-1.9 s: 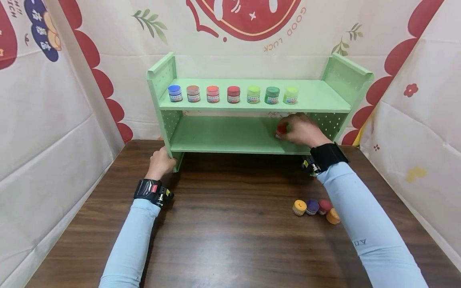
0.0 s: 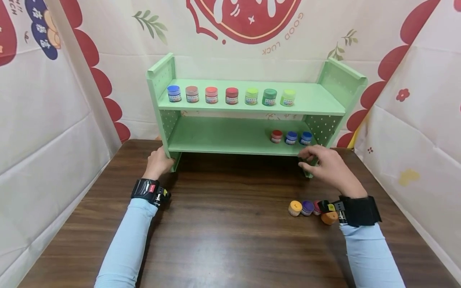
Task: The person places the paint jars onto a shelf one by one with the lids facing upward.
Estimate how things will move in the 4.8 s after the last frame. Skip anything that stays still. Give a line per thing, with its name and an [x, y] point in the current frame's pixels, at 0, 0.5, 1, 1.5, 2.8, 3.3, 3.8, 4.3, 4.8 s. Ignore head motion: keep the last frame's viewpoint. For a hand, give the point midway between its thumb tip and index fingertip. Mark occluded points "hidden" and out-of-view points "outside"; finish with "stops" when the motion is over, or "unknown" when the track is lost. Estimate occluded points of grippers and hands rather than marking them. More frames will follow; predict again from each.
yellow-lidded paint jar: [295, 208] [295, 208] [294, 205] [295, 194] [292, 188] [292, 188] [288, 185] [269, 157] [262, 132]
right hand: [307, 162] [302, 199] [300, 199] [300, 188] [300, 185] [299, 185] [296, 182] [277, 155] [268, 132]

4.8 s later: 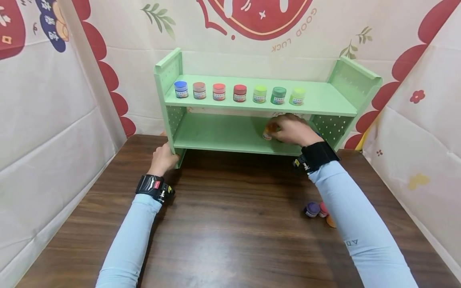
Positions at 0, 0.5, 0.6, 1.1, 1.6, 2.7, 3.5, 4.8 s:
purple-lidded paint jar: [312, 210] [312, 210] [312, 210] [312, 210] [312, 210] [305, 198] [303, 199] [295, 188]
right hand: [275, 131] [273, 133] [274, 133] [274, 128] [300, 158] [312, 193] [309, 199] [302, 187]

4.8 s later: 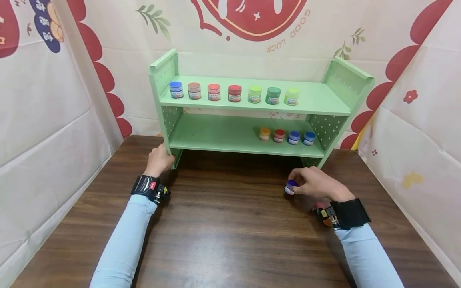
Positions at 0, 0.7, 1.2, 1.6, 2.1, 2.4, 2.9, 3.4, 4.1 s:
purple-lidded paint jar: [290, 187] [262, 148] [253, 129] [250, 132] stops
right hand: [297, 186] [271, 147] [260, 129] [256, 130] [255, 132] [259, 129] [297, 159] [324, 195] [328, 206]

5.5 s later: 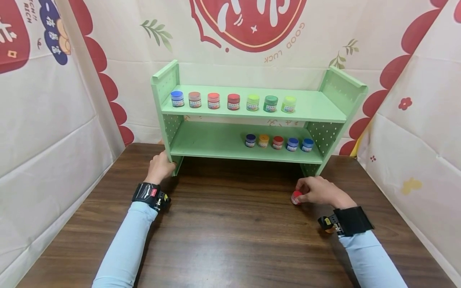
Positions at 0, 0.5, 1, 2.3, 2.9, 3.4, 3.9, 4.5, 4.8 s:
crimson-lidded paint jar: [297, 197] [296, 197] [297, 196] [246, 147] [241, 141] stops
right hand: [303, 197] [302, 196] [302, 194] [251, 144] [245, 139] [241, 139] [247, 133] [295, 168] [307, 186]

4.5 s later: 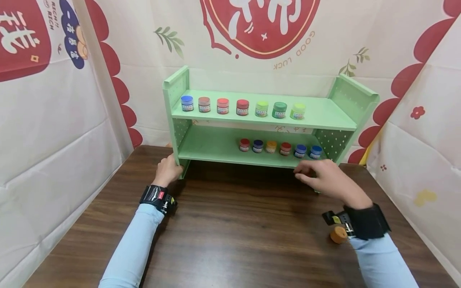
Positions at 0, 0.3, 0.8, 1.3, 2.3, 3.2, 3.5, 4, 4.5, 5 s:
orange-lidded paint jar: [339, 234] [339, 234] [339, 234] [334, 228] [312, 213] [297, 200] [296, 200] [295, 199] [279, 192] [250, 157]
right hand: [303, 175] [315, 193] [336, 215] [334, 215] [319, 210] [302, 200] [302, 199] [302, 199] [286, 189] [256, 156]

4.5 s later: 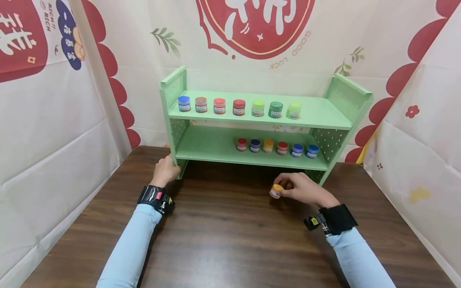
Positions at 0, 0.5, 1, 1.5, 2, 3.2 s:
orange-lidded paint jar: [276, 191] [247, 156] [233, 143] [229, 142] stops
right hand: [283, 188] [252, 155] [238, 145] [233, 144] [232, 139] [273, 191]

